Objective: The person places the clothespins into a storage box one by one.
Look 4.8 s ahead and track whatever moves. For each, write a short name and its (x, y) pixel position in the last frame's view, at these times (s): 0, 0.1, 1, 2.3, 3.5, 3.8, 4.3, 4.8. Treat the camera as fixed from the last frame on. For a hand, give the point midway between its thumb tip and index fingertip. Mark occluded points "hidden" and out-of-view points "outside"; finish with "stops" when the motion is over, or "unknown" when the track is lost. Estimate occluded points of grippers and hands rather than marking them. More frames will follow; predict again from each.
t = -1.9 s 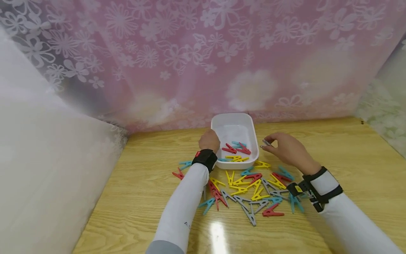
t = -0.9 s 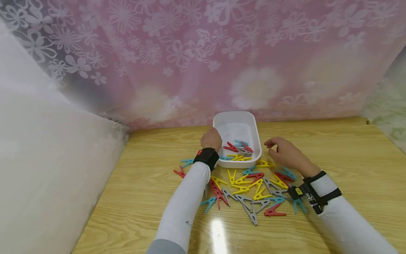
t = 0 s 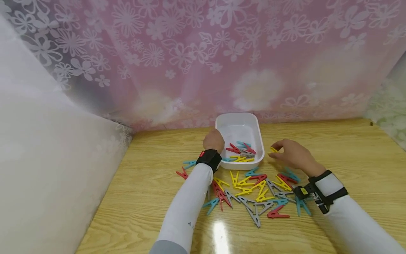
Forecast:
yellow clothespin: (274, 150) (275, 145) (227, 151) stops
blue clothespin: (292, 176) (292, 176) hidden (291, 168) (228, 157) stops
right hand: (271, 153) (271, 146) (245, 143) (287, 170) (239, 144) (247, 144) (283, 154) (305, 185)

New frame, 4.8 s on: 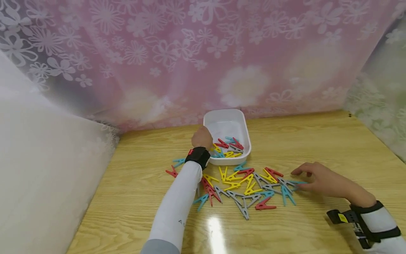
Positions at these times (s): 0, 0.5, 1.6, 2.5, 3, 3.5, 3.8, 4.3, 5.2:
blue clothespin: (296, 185) (299, 185) (233, 151) stops
gray clothespin: (285, 184) (285, 184) (285, 184) (285, 184) (285, 180) (287, 172) (264, 144) (222, 135) (222, 135)
right hand: (293, 180) (292, 187) (234, 141) (278, 170) (291, 186) (293, 176) (271, 151) (242, 142) (277, 174)

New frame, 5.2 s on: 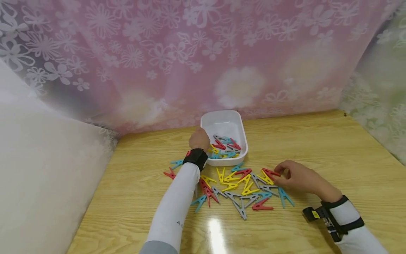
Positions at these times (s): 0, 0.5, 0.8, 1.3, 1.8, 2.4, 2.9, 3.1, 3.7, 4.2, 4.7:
red clothespin: (271, 174) (272, 163) (259, 142) (225, 146) stops
blue clothespin: (285, 197) (285, 197) (285, 197) (285, 197) (285, 197) (281, 192) (284, 189) (273, 160) (213, 138) stops
right hand: (275, 177) (277, 169) (264, 148) (237, 138) (261, 148) (286, 194) (288, 194) (274, 169) (241, 139) (259, 157) (271, 181)

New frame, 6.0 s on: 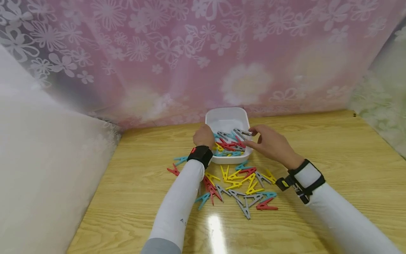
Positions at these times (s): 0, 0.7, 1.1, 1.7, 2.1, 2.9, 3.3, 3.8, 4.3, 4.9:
gray clothespin: (242, 133) (223, 135) (223, 135) (223, 135) (223, 135) (223, 135) hidden hidden hidden hidden
yellow clothespin: (270, 177) (270, 177) (270, 177) (272, 178) (272, 178) (266, 145) (245, 147) stops
right hand: (251, 140) (264, 155) (268, 172) (268, 172) (268, 172) (264, 147) (238, 135) (252, 147) (266, 181) (271, 185)

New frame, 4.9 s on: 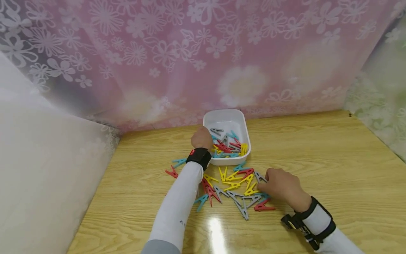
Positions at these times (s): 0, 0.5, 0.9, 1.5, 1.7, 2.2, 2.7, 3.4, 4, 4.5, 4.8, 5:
gray clothespin: (260, 178) (244, 132) (229, 142) (229, 142) (229, 142) (229, 142) hidden hidden hidden hidden hidden hidden
yellow clothespin: (252, 190) (252, 190) (252, 190) (252, 190) (251, 189) (251, 187) (237, 141) (222, 153) hidden hidden hidden hidden
right hand: (268, 186) (252, 140) (249, 146) (257, 184) (257, 185) (258, 185) (245, 146) (249, 157) (270, 201) (271, 206) stops

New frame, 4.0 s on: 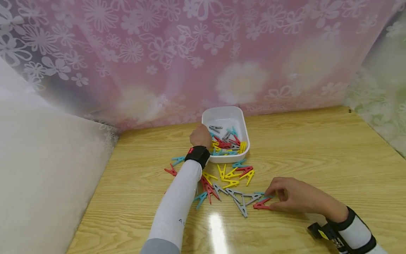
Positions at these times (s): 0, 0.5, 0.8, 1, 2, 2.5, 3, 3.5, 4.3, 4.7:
red clothespin: (262, 205) (263, 208) (264, 209) (264, 209) (221, 141) stops
blue clothespin: (267, 195) (267, 195) (267, 195) (267, 195) (267, 195) (267, 195) (267, 192) (257, 151) (228, 138) (228, 138)
right hand: (269, 201) (270, 207) (271, 209) (272, 209) (242, 148) (261, 192) (259, 197) (251, 156) (239, 160) (245, 182)

